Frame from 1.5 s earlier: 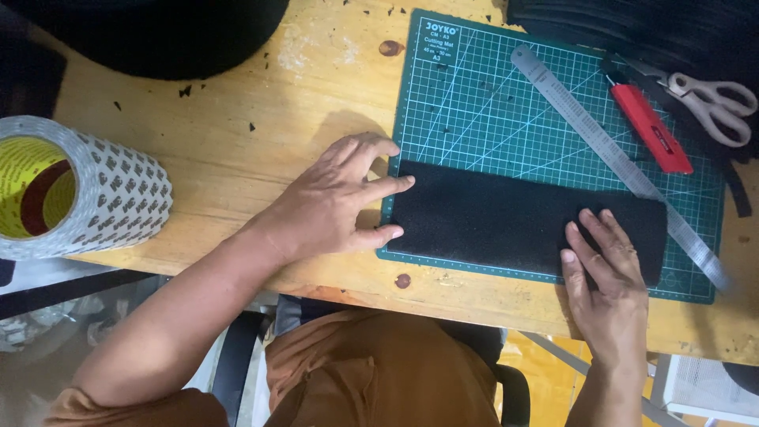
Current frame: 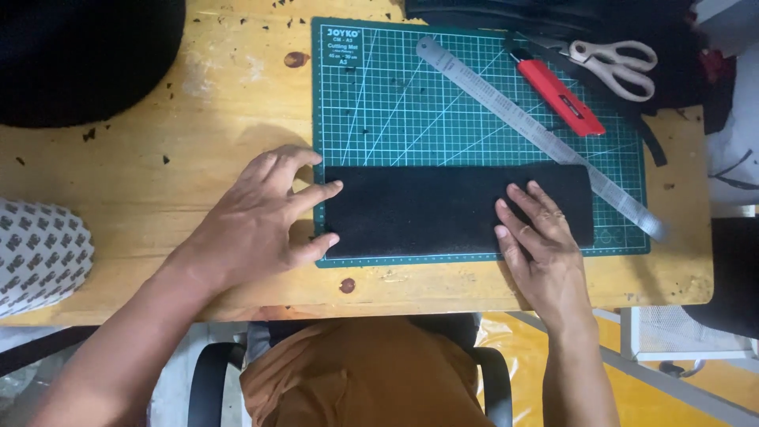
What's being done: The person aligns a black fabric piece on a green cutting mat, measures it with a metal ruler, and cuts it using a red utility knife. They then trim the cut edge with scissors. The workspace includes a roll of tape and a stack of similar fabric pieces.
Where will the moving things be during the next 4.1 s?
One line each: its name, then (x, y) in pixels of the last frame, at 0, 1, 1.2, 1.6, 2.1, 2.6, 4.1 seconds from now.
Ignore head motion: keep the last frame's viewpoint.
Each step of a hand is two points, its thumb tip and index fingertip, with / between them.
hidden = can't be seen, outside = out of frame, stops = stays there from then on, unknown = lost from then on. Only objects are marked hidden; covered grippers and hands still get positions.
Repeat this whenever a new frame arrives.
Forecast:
metal ruler: (541, 136) (541, 136) (541, 136) (541, 136) (534, 141) (531, 142) (526, 214)
left hand: (335, 241)/(336, 189) (492, 222)/(506, 201) (495, 222)/(502, 205) (497, 223)/(501, 204) (496, 220)/(504, 200) (494, 223)/(504, 198) (490, 222)/(501, 198)
right hand: (500, 234)/(496, 205) (498, 228)/(496, 210) (500, 228)/(497, 208) (519, 231)/(507, 208) (609, 210)/(626, 187) (609, 207)/(623, 195) (546, 347)/(556, 297)

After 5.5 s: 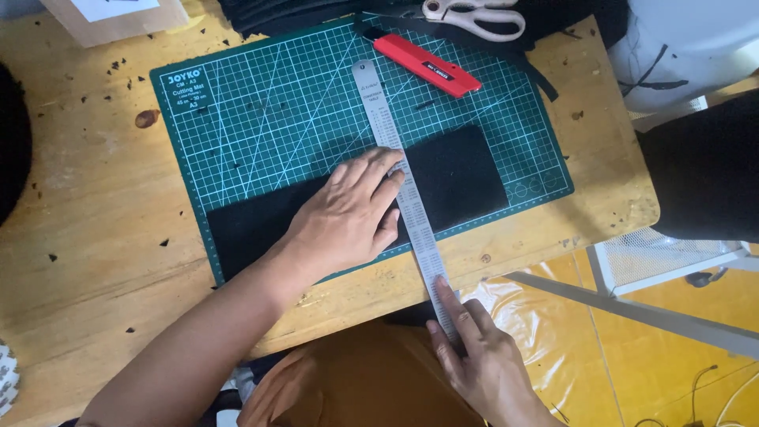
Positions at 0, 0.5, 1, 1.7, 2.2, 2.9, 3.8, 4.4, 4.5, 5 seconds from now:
left hand: (399, 212)/(401, 172) (399, 212)/(402, 171) (399, 210)/(402, 173) (400, 209)/(404, 174) (401, 211)/(404, 173) (422, 227)/(404, 170) (425, 237)/(405, 165) stops
right hand: (432, 332)/(443, 284) (431, 334)/(442, 284) (428, 332)/(442, 282) (432, 331)/(445, 283) (434, 331)/(446, 281) (431, 328)/(445, 281) (435, 327)/(445, 282) (444, 116)/(460, 70) (435, 98)/(449, 48) (426, 71)/(439, 61)

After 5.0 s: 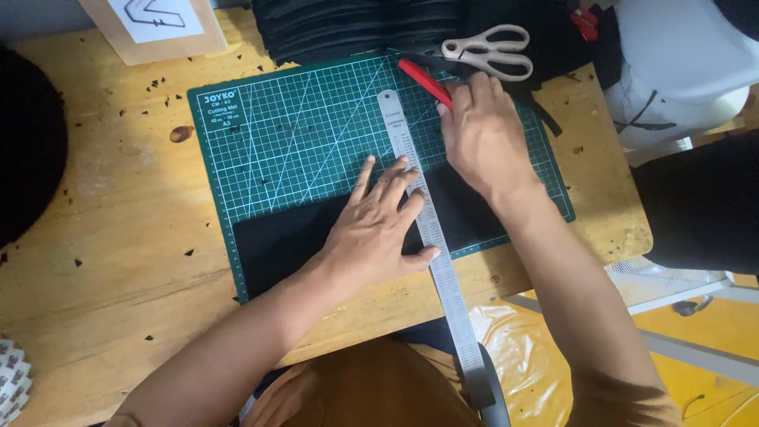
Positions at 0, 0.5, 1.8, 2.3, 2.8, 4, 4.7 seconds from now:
red utility knife: (436, 91) (488, 208) (450, 226) (449, 225) (448, 226) (453, 238) (465, 269)
right hand: (442, 104)/(454, 96) (483, 237)/(489, 203) (445, 252)/(457, 211) (442, 250)/(448, 207) (437, 251)/(448, 210) (440, 266)/(451, 225) (451, 301)/(463, 257)

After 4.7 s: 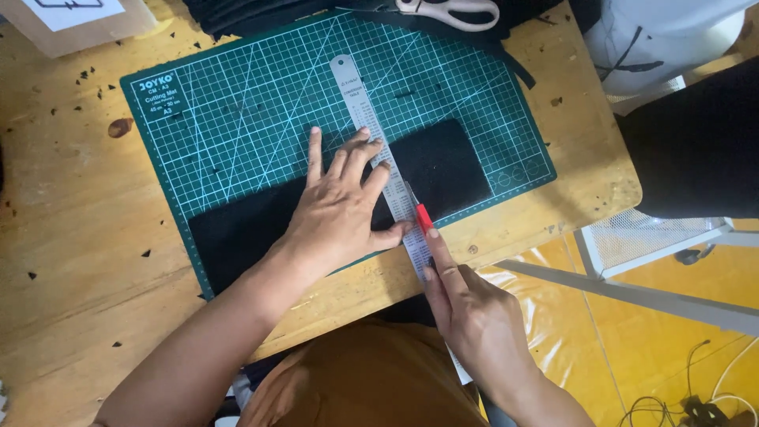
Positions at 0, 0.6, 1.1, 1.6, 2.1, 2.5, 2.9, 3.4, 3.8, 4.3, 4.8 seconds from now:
black rectangular fabric piece: (343, 208) (341, 208) (337, 208) (336, 210) (339, 206) (343, 207) (342, 204) (341, 206) (339, 205) (326, 179) (302, 178)
metal ruler: (403, 211) (404, 214) (403, 216) (402, 220) (389, 233) (385, 235) (377, 237) (371, 238) (357, 243) (314, 258) (291, 244)
red utility knife: (435, 243) (446, 268) (451, 283) (454, 290) (503, 144) (507, 139) (519, 150) stops
left hand: (410, 229)/(382, 174) (410, 228)/(382, 174) (410, 228)/(382, 173) (410, 229)/(381, 175) (397, 230)/(378, 178) (395, 224)/(370, 180) (393, 227)/(375, 171) (391, 229)/(379, 166) (392, 205)/(372, 132) (334, 126)/(324, 74) (306, 104)/(290, 49)
right hand: (427, 277)/(434, 231) (439, 302)/(445, 260) (442, 318)/(451, 277) (449, 325)/(458, 285) (500, 171)/(504, 137) (455, 190)/(491, 136) (436, 187)/(466, 145) (421, 174)/(469, 121) (427, 139)/(430, 135) (373, 77)/(382, 68) (350, 135)/(350, 91)

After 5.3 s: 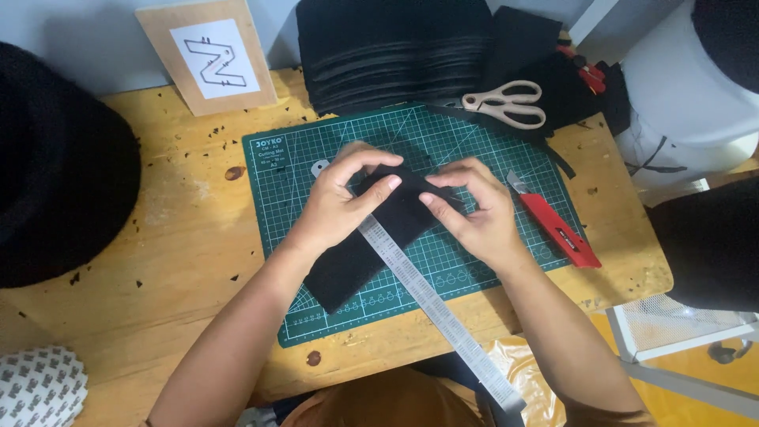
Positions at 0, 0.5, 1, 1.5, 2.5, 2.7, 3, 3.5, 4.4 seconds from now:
black rectangular fabric piece: (377, 235) (372, 242) (374, 241) (384, 184) (257, 282) (252, 307) (271, 305) (269, 292) (271, 286)
metal ruler: (407, 273) (403, 276) (402, 286) (388, 306) (388, 334) (402, 305) (376, 289) stops
pale pink-handled scissors: (482, 102) (482, 102) (482, 102) (482, 102) (482, 102) (482, 102) (485, 103) (481, 100) (496, 98)
left hand: (395, 180)/(400, 159) (406, 197)/(410, 187) (399, 184)/(402, 178) (336, 127)/(339, 112) (210, 171)/(207, 152) (243, 211)/(242, 191) (274, 219)/(273, 193) (279, 210)/(278, 189) (272, 199)/(281, 187)
right hand: (424, 195)/(429, 178) (421, 202)/(425, 188) (451, 190)/(428, 179) (396, 253)/(414, 180) (402, 268)/(401, 241) (429, 229)/(423, 213) (481, 127)/(498, 95) (485, 104)/(493, 85) (500, 110)/(518, 76)

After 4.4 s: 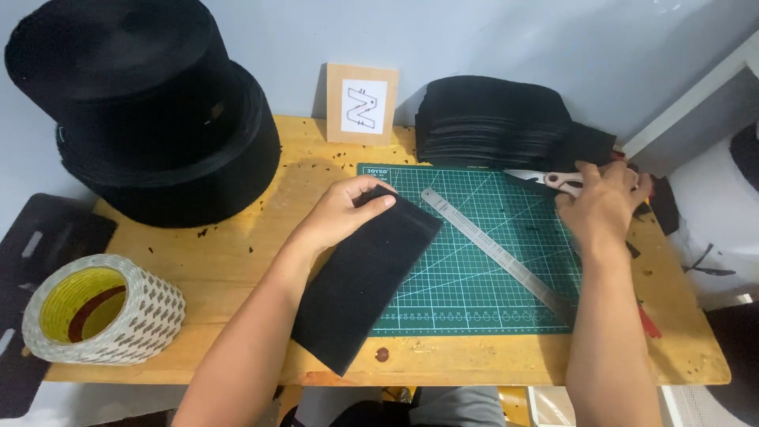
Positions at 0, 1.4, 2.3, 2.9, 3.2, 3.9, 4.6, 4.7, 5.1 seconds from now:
black rectangular fabric piece: (365, 275) (384, 260) (348, 248) (323, 235) (321, 232) (330, 248) stops
pale pink-handled scissors: (561, 181) (488, 225) (482, 223) (451, 256) (425, 260) (420, 249) (417, 247) (418, 247) (423, 243)
left hand: (391, 201)/(396, 196) (397, 189)/(399, 172) (363, 163)/(367, 163) (336, 158)/(341, 163) (330, 163)/(336, 158) (358, 175)/(356, 181) (357, 177)/(356, 176) (351, 186)/(354, 168) (350, 181)/(342, 154)
right hand: (563, 192)/(580, 169) (453, 224)/(444, 207) (462, 231)/(449, 217) (470, 298)/(433, 257) (454, 298)/(418, 272) (440, 284)/(407, 263) (435, 282)/(403, 258) (436, 281)/(405, 257) (436, 279)/(412, 248)

